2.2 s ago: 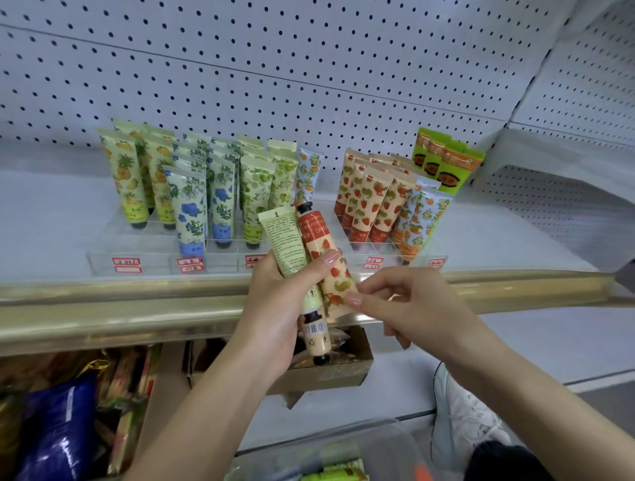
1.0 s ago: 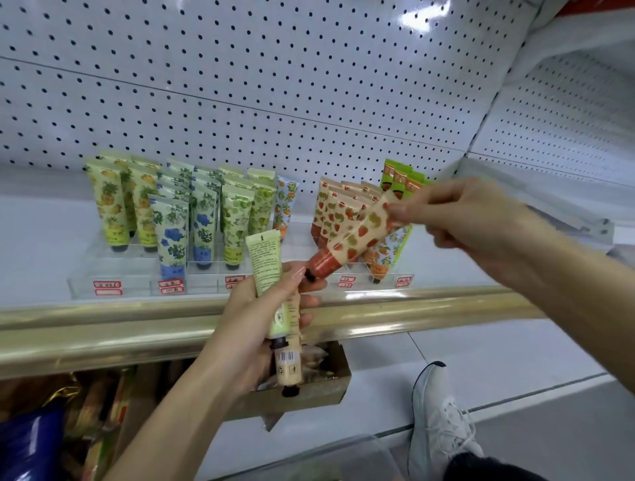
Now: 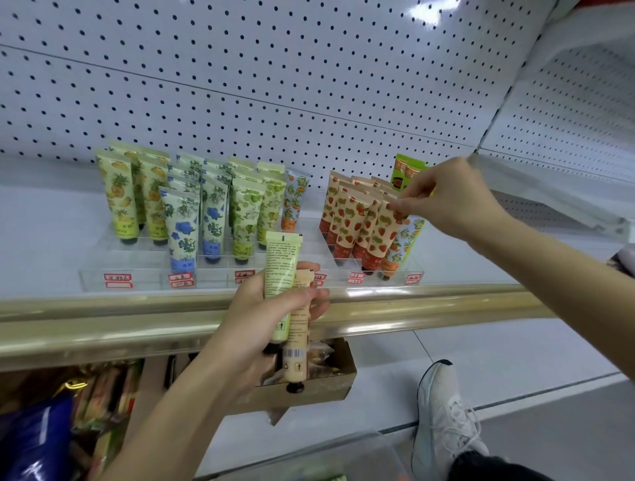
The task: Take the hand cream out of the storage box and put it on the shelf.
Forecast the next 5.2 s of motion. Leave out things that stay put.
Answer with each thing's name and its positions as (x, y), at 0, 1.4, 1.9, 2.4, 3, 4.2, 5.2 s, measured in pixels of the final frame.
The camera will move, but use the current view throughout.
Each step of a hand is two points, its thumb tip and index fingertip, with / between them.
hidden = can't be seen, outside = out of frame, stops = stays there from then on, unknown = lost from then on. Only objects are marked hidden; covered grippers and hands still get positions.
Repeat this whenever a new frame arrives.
strawberry hand cream tube: (297, 332) (280, 311) (294, 320) (351, 284) (347, 260) (355, 242) hidden
yellow-green pineapple hand cream tube: (280, 284) (248, 277) (257, 276) (270, 285) (284, 299) (265, 292) (300, 280)
left hand: (324, 294)/(321, 270) (284, 264)/(292, 244) (289, 264)/(305, 245) (305, 284)/(311, 250) (322, 301)/(327, 285) (267, 249)/(306, 275) (321, 298)/(309, 279)
right hand: (387, 201)/(396, 205) (292, 328)/(275, 338) (293, 331)/(284, 349) (356, 265)/(333, 288) (366, 233)/(373, 244) (360, 199)/(371, 211) (308, 243)/(320, 254)

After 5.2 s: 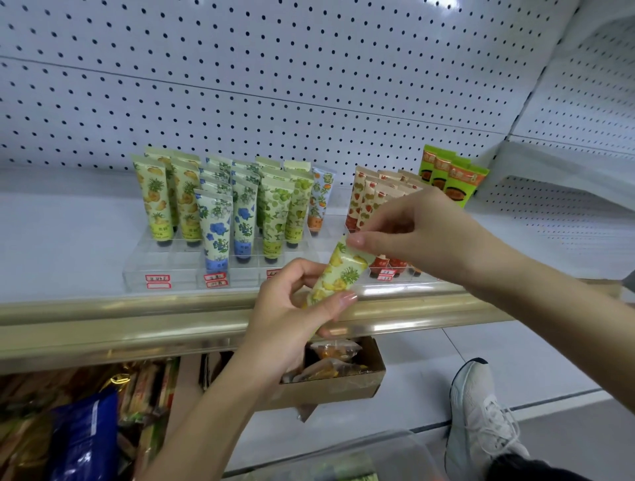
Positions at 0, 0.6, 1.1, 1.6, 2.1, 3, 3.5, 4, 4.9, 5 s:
yellow-green pineapple hand cream tube: (335, 278) (270, 270) (150, 173) (149, 205) (152, 207) (150, 214) stops
left hand: (356, 295)/(342, 276) (287, 285)/(270, 260) (119, 290)/(122, 253) (133, 294)/(136, 268) (130, 296)/(141, 266) (224, 432)/(202, 360) outside outside outside outside
right hand: (342, 240)/(354, 251) (270, 234)/(292, 245) (118, 115)/(145, 131) (121, 159)/(139, 166) (123, 172)/(143, 175) (279, 386)/(259, 287) outside outside outside outside

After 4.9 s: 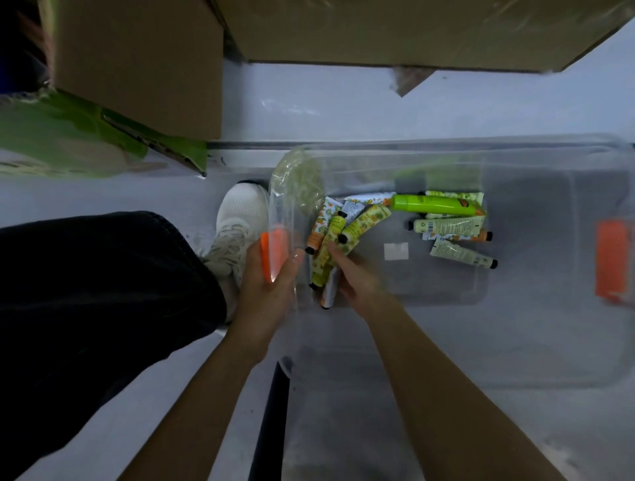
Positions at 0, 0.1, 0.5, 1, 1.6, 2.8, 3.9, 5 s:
yellow-green pineapple hand cream tube: (328, 266) (328, 266) (332, 258) (330, 263) (350, 292) hidden hidden hidden
yellow-green pineapple hand cream tube: (328, 241) (328, 241) (329, 231) (328, 236) (340, 265) hidden hidden hidden
right hand: (318, 244)/(320, 260) (319, 243)/(320, 262) (316, 240)/(317, 246) (313, 236)/(316, 245) (331, 262)/(328, 273) unknown

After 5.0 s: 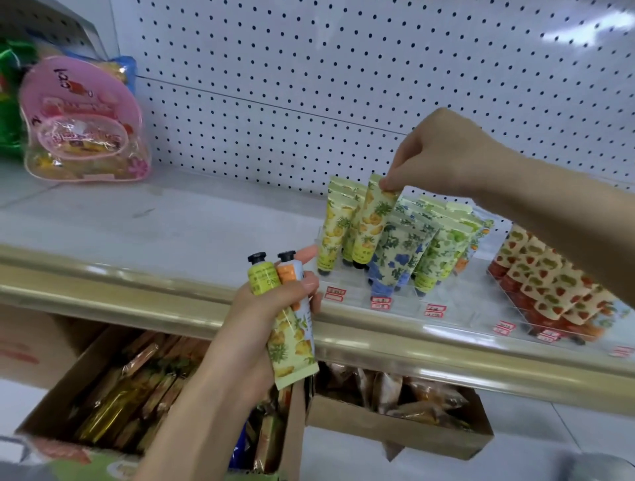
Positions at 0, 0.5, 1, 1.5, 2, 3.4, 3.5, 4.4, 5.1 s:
yellow-green pineapple hand cream tube: (373, 222) (363, 229) (360, 239) stops
yellow-green pineapple hand cream tube: (281, 323) (283, 323) (287, 321) (288, 322) (289, 321) (292, 314) (298, 314) (483, 358) (477, 370)
light blue orange-print hand cream tube: (300, 307) (303, 310) (307, 309) (309, 309) (309, 309) (321, 297) (327, 296) (522, 330) (564, 319)
left hand: (323, 283)/(320, 247) (320, 286)/(325, 252) (322, 279)/(326, 249) (338, 286)/(327, 258) (335, 285)/(328, 261) (315, 264)/(327, 248) (320, 263)/(343, 250) (512, 305)/(506, 291) (531, 337)/(516, 317)
right hand: (381, 182)/(389, 187) (377, 196)/(388, 198) (369, 204)/(376, 210) (364, 203)/(371, 209) (364, 212)/(373, 213) (363, 226)/(366, 224) (370, 252)/(372, 251) (533, 363)/(538, 363) (625, 314)/(597, 318)

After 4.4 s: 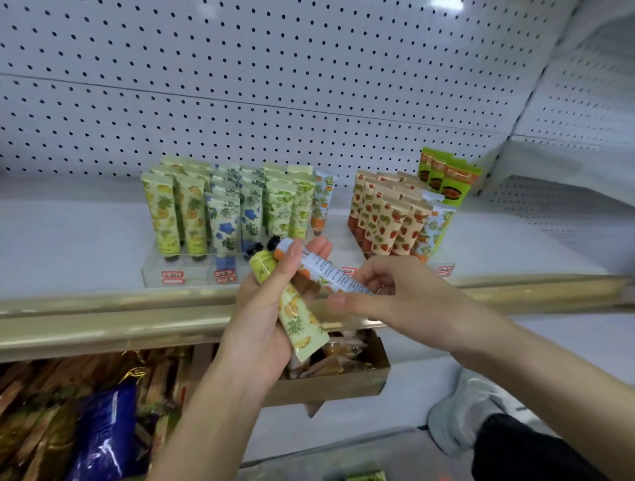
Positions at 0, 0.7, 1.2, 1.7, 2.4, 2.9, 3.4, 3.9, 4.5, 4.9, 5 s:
yellow-green pineapple hand cream tube: (290, 304) (285, 317) (272, 309) (251, 308) (257, 298) (254, 291) (256, 292) (257, 293) (270, 292) (243, 284) (226, 290)
light blue orange-print hand cream tube: (322, 271) (351, 253) (352, 179) (359, 181) (348, 194) (345, 193) (344, 202) stops
left hand: (301, 250)/(312, 239) (321, 275)/(322, 260) (295, 255)/(305, 256) (271, 270)/(269, 279) (280, 265)/(275, 264) (280, 269)/(279, 265) (276, 274)/(280, 268) (276, 271)/(279, 265) (279, 263)/(271, 249) (211, 288)/(204, 266) (191, 294)/(190, 268)
right hand: (319, 298)/(340, 296) (377, 237)/(372, 246) (354, 151)/(361, 154) (358, 154)/(386, 146) (343, 167)/(361, 163) (339, 167)/(353, 164) (339, 175)/(352, 174) (341, 181)/(351, 178) (339, 181)/(343, 181) (258, 281)/(282, 292) (248, 301)/(269, 310)

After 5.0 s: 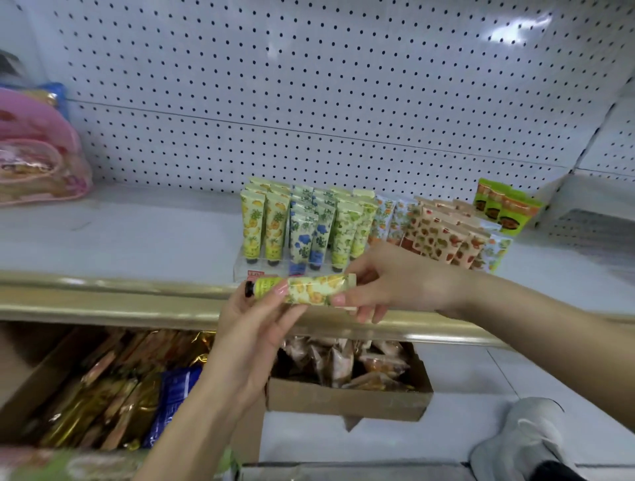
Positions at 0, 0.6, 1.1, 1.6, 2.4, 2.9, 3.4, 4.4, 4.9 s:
yellow-green pineapple hand cream tube: (302, 291) (259, 255) (250, 228) (244, 237) (244, 236) (246, 234) (246, 234) hidden hidden
left hand: (283, 288)/(273, 269) (215, 274)/(223, 266) (233, 283)/(235, 247) (234, 286)/(236, 250) (235, 286)/(235, 249) (242, 298)/(225, 253) (315, 409)/(287, 347) outside outside
right hand: (326, 299)/(342, 309) (262, 221)/(277, 230) (245, 187)/(258, 197) (245, 200)/(255, 210) (244, 200)/(256, 211) (244, 204)/(250, 192) (380, 402)/(368, 337) outside outside

